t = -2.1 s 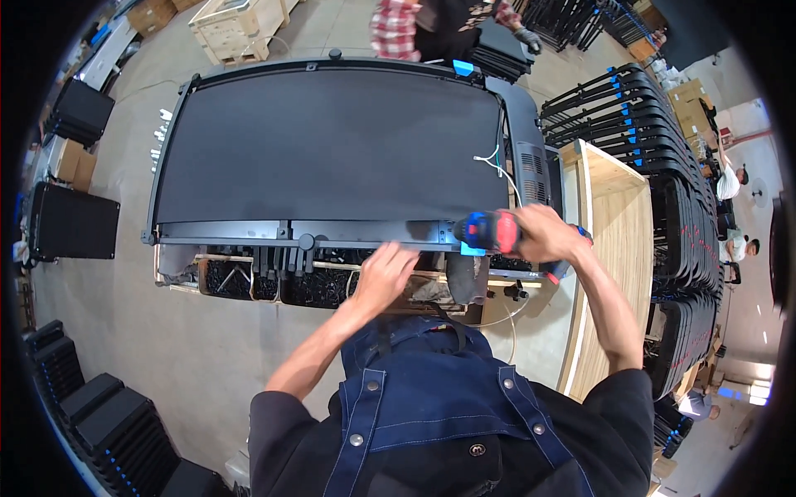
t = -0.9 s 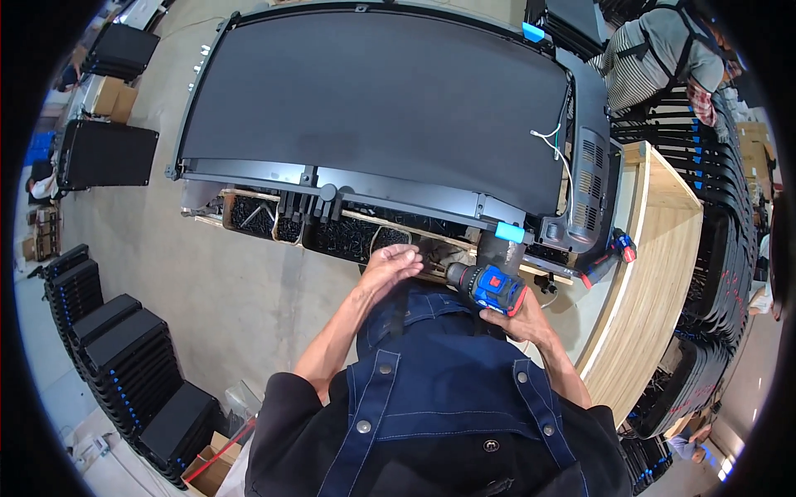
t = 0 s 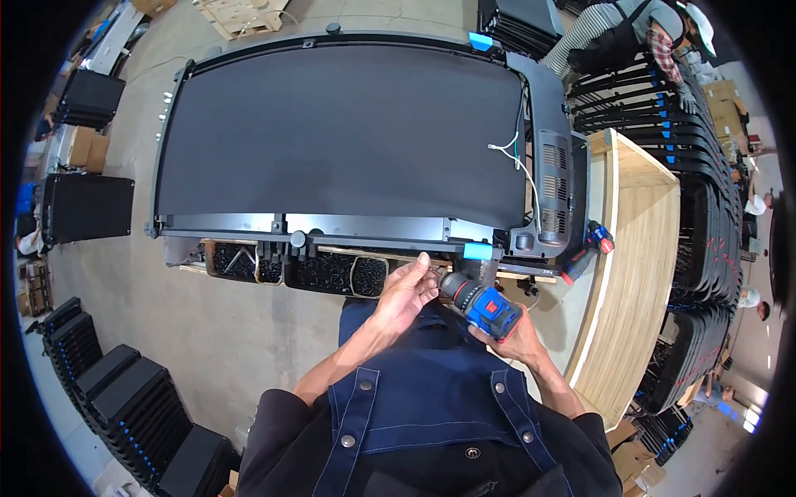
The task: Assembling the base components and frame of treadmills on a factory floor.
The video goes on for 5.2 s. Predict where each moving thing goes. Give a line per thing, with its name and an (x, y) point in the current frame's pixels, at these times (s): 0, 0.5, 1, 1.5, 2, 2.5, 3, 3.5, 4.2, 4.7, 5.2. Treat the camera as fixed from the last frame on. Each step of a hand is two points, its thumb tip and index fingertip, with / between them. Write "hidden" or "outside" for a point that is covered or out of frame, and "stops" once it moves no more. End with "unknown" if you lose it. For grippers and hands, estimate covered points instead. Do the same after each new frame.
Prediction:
blue and red cordless drill: (485, 308) (455, 241) (445, 231) (432, 304) (408, 284) hidden hidden hidden hidden hidden hidden
assembled black treadmill base: (358, 143) (358, 143) (358, 143) (358, 143) (335, 136) (325, 140) (203, 229) (102, 276) (97, 311) (97, 320) (102, 351)
left hand: (421, 256)/(428, 267) (456, 252)/(471, 261) (454, 265)/(464, 269) (280, 257)/(263, 236) (277, 234)/(280, 226) (264, 239)/(263, 233) (112, 356)/(85, 340) (93, 430)/(71, 415) (57, 373)/(55, 356) (101, 375)/(102, 367) (123, 397)/(121, 390)
right hand: (474, 332)/(476, 306) (505, 282)/(510, 266) (511, 277)/(507, 248) (482, 327)/(481, 293) (422, 300)/(437, 287) (345, 218)/(345, 212) (294, 210)/(292, 205) (191, 277)/(194, 272) (109, 308)/(111, 306) (76, 315)/(77, 316) (75, 353)/(78, 356)

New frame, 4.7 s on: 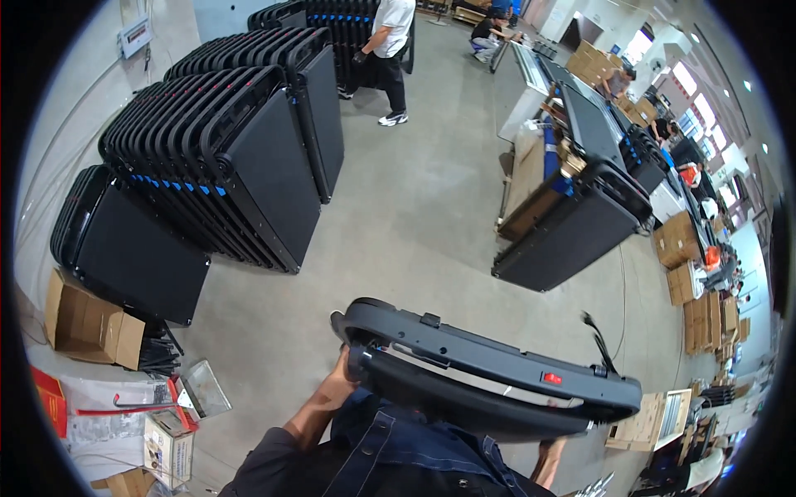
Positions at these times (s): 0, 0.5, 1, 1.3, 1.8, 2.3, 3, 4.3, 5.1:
assembled black treadmill base: (479, 379) (389, 265) (337, 186) (307, 190) (284, 191) (284, 191) hidden hidden hidden
left hand: (369, 339)/(383, 338) (280, 266)/(296, 270) (264, 231)/(274, 229) (249, 221)/(249, 215) (257, 251)/(263, 248) (335, 299)/(333, 307) (428, 419)/(420, 416) outside outside
right hand: (526, 342)/(515, 324) (421, 171)/(405, 169) (331, 112)/(330, 122) (320, 117)/(315, 123) (392, 223)/(393, 229) (394, 361)/(395, 365) outside outside outside

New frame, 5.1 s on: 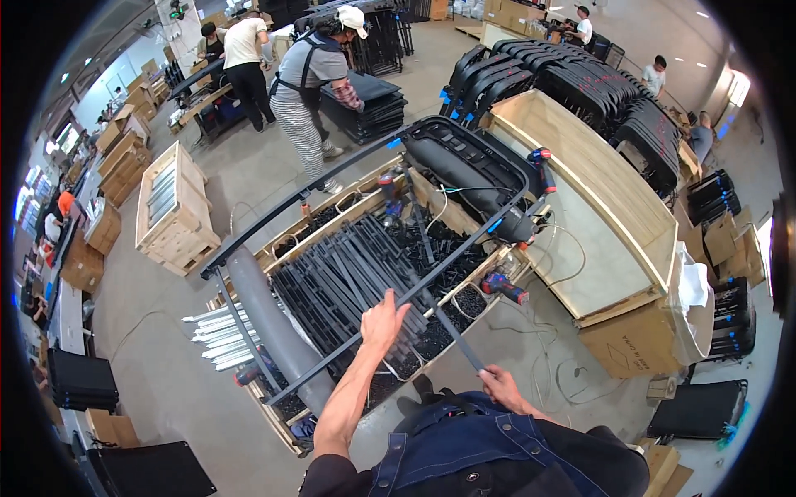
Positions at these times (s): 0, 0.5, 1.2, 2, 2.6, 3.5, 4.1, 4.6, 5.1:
long black support bar: (453, 332) (501, 342) (476, 313) (480, 262) (483, 257) (487, 219) (368, 251) (360, 267) (363, 270)
running deck board with black belt: (369, 89) (369, 89) (369, 89) (369, 89) (369, 89) (369, 89) (369, 89) (369, 89) (340, 230)
left hand: (410, 308)/(389, 294) (408, 306)/(391, 290) (385, 279)/(390, 280) (426, 294)/(410, 296) (426, 295)/(409, 298) (386, 260)/(357, 245) (373, 297)/(370, 294) (375, 302)/(380, 303) (346, 301)/(351, 297)
right hand: (478, 376)/(477, 380) (542, 385)/(527, 397) (538, 335)/(528, 351) (514, 314)/(514, 315) (514, 307)/(506, 316) (531, 300)/(522, 306) (398, 275)/(390, 262) (373, 275)/(368, 260) (369, 282)/(365, 265)

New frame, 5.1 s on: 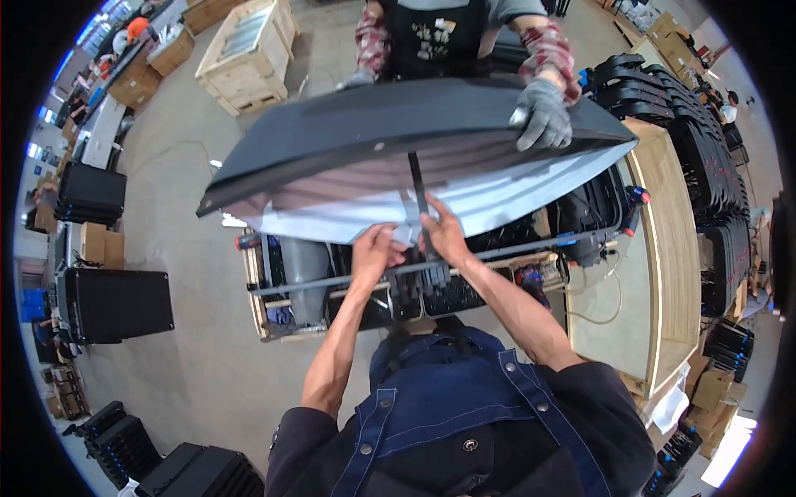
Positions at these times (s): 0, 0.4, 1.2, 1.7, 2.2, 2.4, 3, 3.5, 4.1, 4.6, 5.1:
running deck board with black belt: (417, 149) (423, 151) (414, 186) (405, 185) (402, 187) (410, 179) (434, 189) (402, 186) stops
black pneumatic screwdriver with hose: hidden hidden hidden hidden hidden hidden (596, 254) (596, 254) (608, 260) (668, 303) (563, 285)
left hand: (386, 227)/(392, 224) (265, 182)/(281, 185) (307, 266)/(312, 273) (311, 283)/(319, 293) (310, 295)/(320, 281) (310, 291)/(317, 281) (325, 299)/(336, 294) (423, 358)/(416, 362) (412, 348)/(410, 353) (368, 314)/(362, 315) (372, 321)/(369, 315)
right hand: (419, 217)/(423, 196) (582, 166)/(571, 152) (587, 222)/(584, 237) (583, 225)/(581, 240) (581, 243)/(593, 242) (582, 242)/(594, 242) (582, 246)/(587, 237) (588, 266)/(593, 267) (608, 257)/(608, 257) (683, 291)/(666, 282) (570, 267)/(563, 246)

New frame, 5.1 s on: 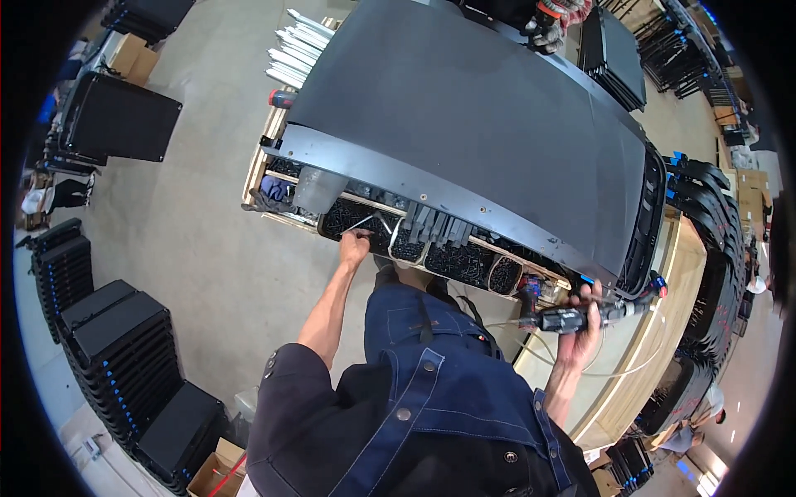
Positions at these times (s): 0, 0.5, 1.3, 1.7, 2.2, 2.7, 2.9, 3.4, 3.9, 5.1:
black pneumatic screwdriver with hose: (575, 318) (574, 281) (587, 247) (525, 194) (547, 211) (534, 224) (534, 224) (534, 224) (534, 224) (540, 209)
small dark bolt: (366, 232) (492, 276) (498, 218) hidden hidden hidden hidden hidden hidden hidden
silver socket wrench: (366, 221) (366, 221) (366, 221) (366, 221) (366, 221) (366, 221) (375, 227) (365, 309) (412, 316) (456, 263)
small black nut: hidden hidden hidden hidden hidden hidden hidden (412, 251) (432, 270) hidden
left hand: (367, 237)/(367, 230) (480, 275)/(484, 267) (485, 212)/(501, 217) (438, 200)/(445, 211) (430, 211)/(427, 209) (365, 225)/(367, 214) (369, 237)/(374, 218) (377, 294)/(386, 279) (422, 278)/(425, 274) (465, 217)/(469, 223)
right hand: (595, 308)/(597, 284) (592, 271)/(595, 249) (557, 234)/(585, 210) (487, 212)/(487, 185) (501, 217)/(525, 169) (413, 264)/(412, 257) (411, 260)/(410, 249) (411, 253)/(414, 251) (440, 276)/(438, 267) (510, 229)/(524, 159)

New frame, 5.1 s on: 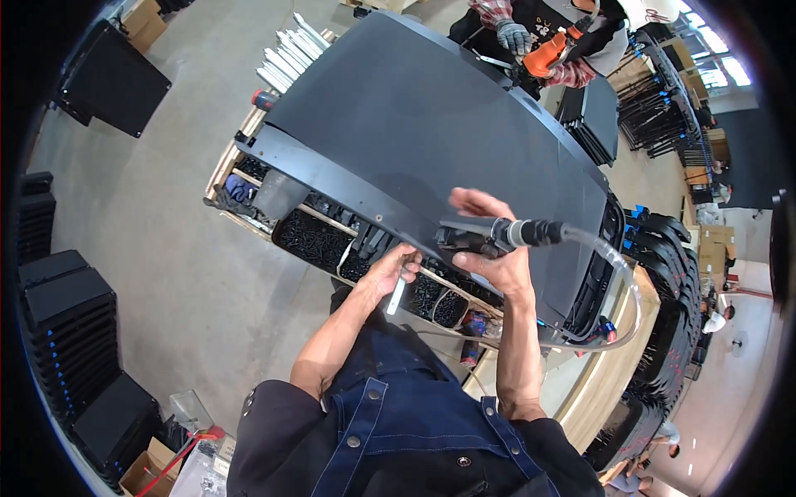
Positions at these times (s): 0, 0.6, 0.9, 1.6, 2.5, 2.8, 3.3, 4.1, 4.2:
black pneumatic screwdriver with hose: (485, 237) (485, 229) (484, 232) (483, 232) (479, 235) (483, 228) (486, 225) (559, 416) (568, 413)
silver socket wrench: (399, 290) (392, 270) (403, 281) (406, 277) (412, 277) (408, 271) hidden hidden hidden
left hand: (413, 245)/(416, 252) (430, 237)/(426, 243) (432, 239)/(430, 243) (433, 242)/(429, 240) (429, 237)/(431, 234) (414, 247)/(418, 250) (327, 249)/(325, 239) (399, 232)/(402, 227) (395, 226)/(401, 227)
right hand: (453, 256)/(475, 189) (446, 246)/(467, 205) (452, 242)/(476, 203) (451, 240)/(476, 203) (448, 249)/(472, 206) (445, 231)/(476, 193) (452, 227)/(478, 203) (555, 403)/(553, 409) (566, 401)/(565, 407)

